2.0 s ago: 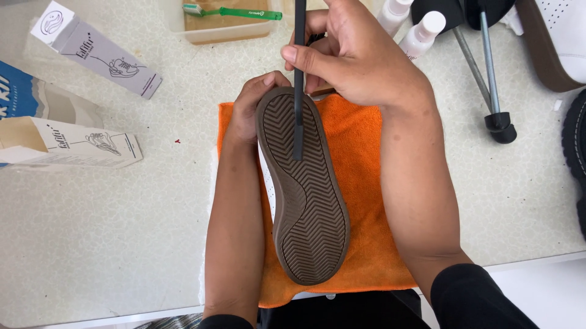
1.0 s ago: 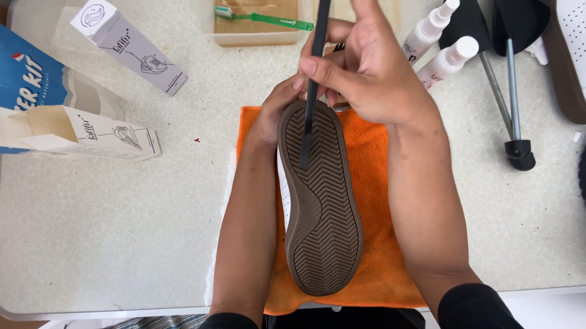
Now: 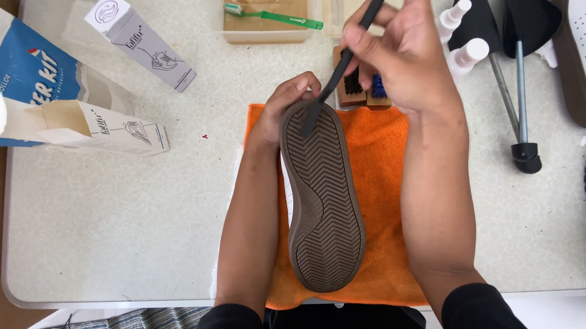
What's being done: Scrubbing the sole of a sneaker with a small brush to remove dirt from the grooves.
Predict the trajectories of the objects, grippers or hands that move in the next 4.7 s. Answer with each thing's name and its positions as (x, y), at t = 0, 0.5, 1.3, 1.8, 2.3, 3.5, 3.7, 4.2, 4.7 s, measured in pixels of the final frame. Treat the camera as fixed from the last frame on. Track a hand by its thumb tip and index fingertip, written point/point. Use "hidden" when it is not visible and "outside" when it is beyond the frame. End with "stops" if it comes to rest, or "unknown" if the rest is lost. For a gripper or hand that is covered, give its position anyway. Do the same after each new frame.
black long-handled small brush: (347, 53) (336, 74) (343, 57) (338, 103) (355, 67) (365, 87) (369, 65) (348, 91) (336, 100)
left hand: (306, 82)/(314, 98) (310, 82)/(321, 100) (313, 81)/(320, 101) (314, 83)/(328, 102) stops
right hand: (346, 29)/outside (325, 69)/outside (341, 33)/(372, 0) (326, 95)/(317, 33) (346, 49)/outside (354, 83)/(359, 9) (358, 48)/outside (334, 85)/(338, 11) (326, 90)/(321, 17)

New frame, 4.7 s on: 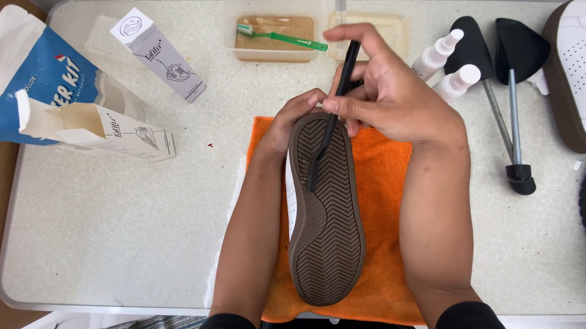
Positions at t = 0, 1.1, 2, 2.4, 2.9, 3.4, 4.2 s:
black long-handled small brush: (334, 113) (379, 65) (365, 69) (361, 69) (357, 70) (365, 62) (357, 67)
right hand: (325, 103)/(323, 38) (376, 40)/outside (368, 35)/(399, 23) (360, 39)/(391, 23) (361, 31)/(382, 23) (371, 25)/(404, 1) (357, 38)/outside

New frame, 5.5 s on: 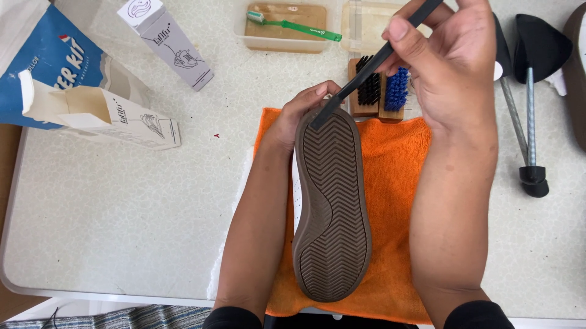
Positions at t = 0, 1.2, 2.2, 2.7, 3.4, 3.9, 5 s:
black long-handled small brush: (378, 58) (395, 63) (397, 77) (399, 76) (408, 76) (409, 76) (391, 70)
right hand: (392, 22)/outside (397, 33)/(419, 12) (391, 62)/(419, 30) (386, 54)/(418, 29) (392, 51)/(421, 30) (396, 40)/(428, 26) (380, 34)/(405, 29)

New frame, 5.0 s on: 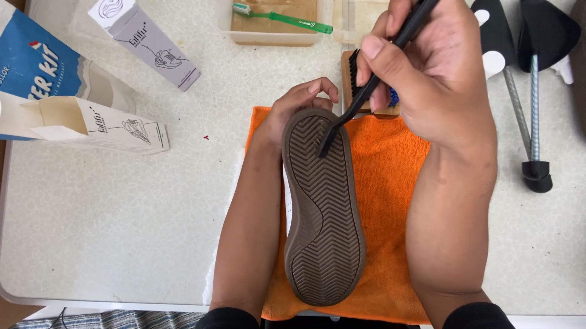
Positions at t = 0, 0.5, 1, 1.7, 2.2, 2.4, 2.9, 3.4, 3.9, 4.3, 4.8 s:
black long-handled small brush: (378, 73) (400, 75) (389, 78) (385, 75) (368, 70) (364, 58) (335, 79) (346, 73) (364, 88) (336, 21) (319, 12)
left hand: (319, 84)/(335, 103) (320, 84)/(335, 103) (318, 84)/(334, 102) (319, 85)/(335, 102) (320, 85)/(334, 104) (321, 86)/(332, 105) (323, 84)/(345, 110) (325, 86)/(332, 110) (336, 99)/(331, 109) (324, 84)/(335, 104) (327, 87)/(337, 105)
right hand: (365, 34)/(393, 28) (381, 29)/(416, 29) (370, 36)/(405, 35) (369, 32)/(401, 30) (357, 32)/(380, 35) (369, 3)/(383, 10) (318, 48)/(337, 43) (340, 28)/(351, 30) (376, 87)/(392, 76) (346, 29)/(347, 30) (323, 10)/(328, 14)

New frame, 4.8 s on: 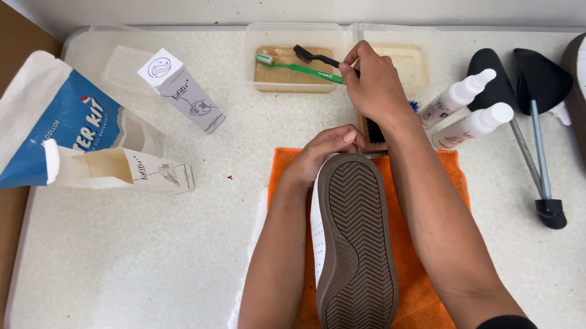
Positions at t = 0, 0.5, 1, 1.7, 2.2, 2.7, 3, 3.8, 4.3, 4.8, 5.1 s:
white sneaker with brown sole: (355, 245) (354, 246) (335, 251) (339, 251) (329, 255) (319, 260) (323, 258) (334, 255) (327, 257) stops
black long-handled small brush: (341, 66) (372, 49) (436, 145) (447, 195) (465, 157) (465, 128) (466, 126) (464, 121) (466, 120) stops
left hand: (353, 133)/(361, 149) (354, 132)/(361, 150) (329, 134)/(338, 152) (330, 131)/(343, 149) (320, 140)/(326, 155) (307, 150)/(316, 160) (309, 155)/(321, 166) (331, 151)/(332, 143) (322, 152)/(325, 142) stops
right hand: (344, 64)/(348, 67) (385, 54)/(387, 49) (467, 149)/(473, 158) (459, 204)/(475, 203) (509, 133)/(506, 131) (548, 74)/(543, 64) (530, 80)/(525, 64) (535, 69)/(530, 50) (537, 71)/(535, 55) (541, 70)/(539, 46) (539, 69)/(540, 48)

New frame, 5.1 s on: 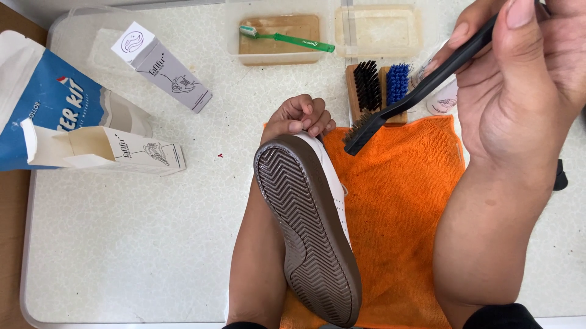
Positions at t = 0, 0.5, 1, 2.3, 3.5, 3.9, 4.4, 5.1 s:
white sneaker with brown sole: (309, 228) (313, 228) (314, 229) (337, 222) stops
black long-handled small brush: (443, 70) (451, 67) (454, 69) (379, 91) (366, 98) (381, 87) (384, 92) (373, 116)
left hand: (302, 125)/(307, 115) (306, 126)/(311, 118) (307, 125)/(314, 109) (327, 105)/(343, 127) (331, 101)/(343, 125) stops
right hand: (514, 6)/outside outside outside (388, 44)/(402, 44) (358, 69)/(377, 57) (376, 54)/(394, 45) (380, 62)/(396, 51) (368, 91)/(371, 83)

